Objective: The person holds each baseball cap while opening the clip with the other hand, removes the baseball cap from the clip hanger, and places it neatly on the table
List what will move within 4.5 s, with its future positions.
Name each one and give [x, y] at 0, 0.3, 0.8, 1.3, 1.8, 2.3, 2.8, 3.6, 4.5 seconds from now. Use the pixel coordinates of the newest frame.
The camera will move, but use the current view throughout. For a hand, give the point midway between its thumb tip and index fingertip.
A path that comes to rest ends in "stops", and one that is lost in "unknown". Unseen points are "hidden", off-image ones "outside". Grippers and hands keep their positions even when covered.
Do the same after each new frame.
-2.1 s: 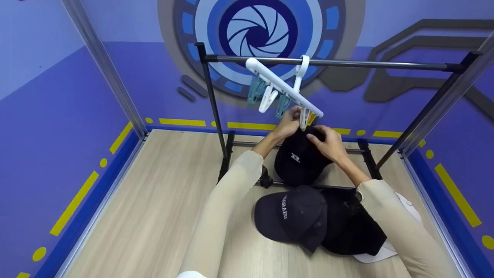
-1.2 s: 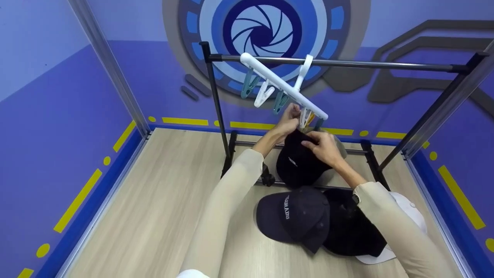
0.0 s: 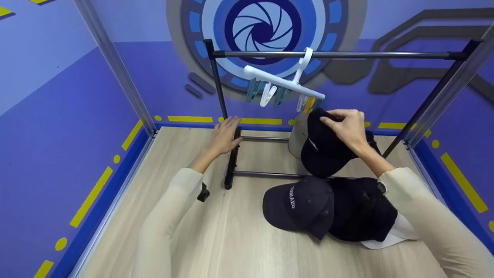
black baseball cap with small white logo: [328, 145] [325, 146] [307, 161] [289, 188] [284, 202] stops
khaki baseball cap: [299, 135] [299, 135] [299, 135] [299, 135] [299, 135] [299, 135] [299, 135] [299, 135] [317, 127]
left hand: [245, 131] [231, 134] [223, 142] [220, 147] [222, 150] unknown
right hand: [325, 118] [326, 116] [308, 128] [290, 159] [298, 184] [312, 190] [318, 189] [333, 159] [336, 128]

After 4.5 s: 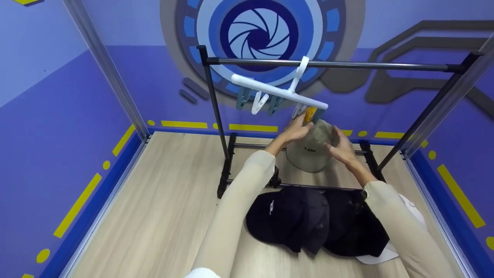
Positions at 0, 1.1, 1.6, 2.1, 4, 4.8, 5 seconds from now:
khaki baseball cap: [313, 147] [316, 159] [316, 161] [318, 161] hidden [297, 152] [287, 148]
white clip hanger with colored clips: [280, 93] [283, 89] [281, 87] [281, 88] [287, 89] [292, 91] [295, 93]
left hand: [312, 118] [318, 133] [320, 140] [327, 145] unknown
right hand: [333, 137] [327, 145] [330, 140] [329, 135] [330, 128] [338, 127] [340, 128]

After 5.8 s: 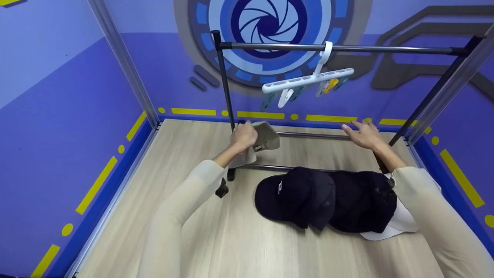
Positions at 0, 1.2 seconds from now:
khaki baseball cap: [256, 142] [257, 175]
left hand: [255, 131] [267, 171]
right hand: [349, 126] [349, 142]

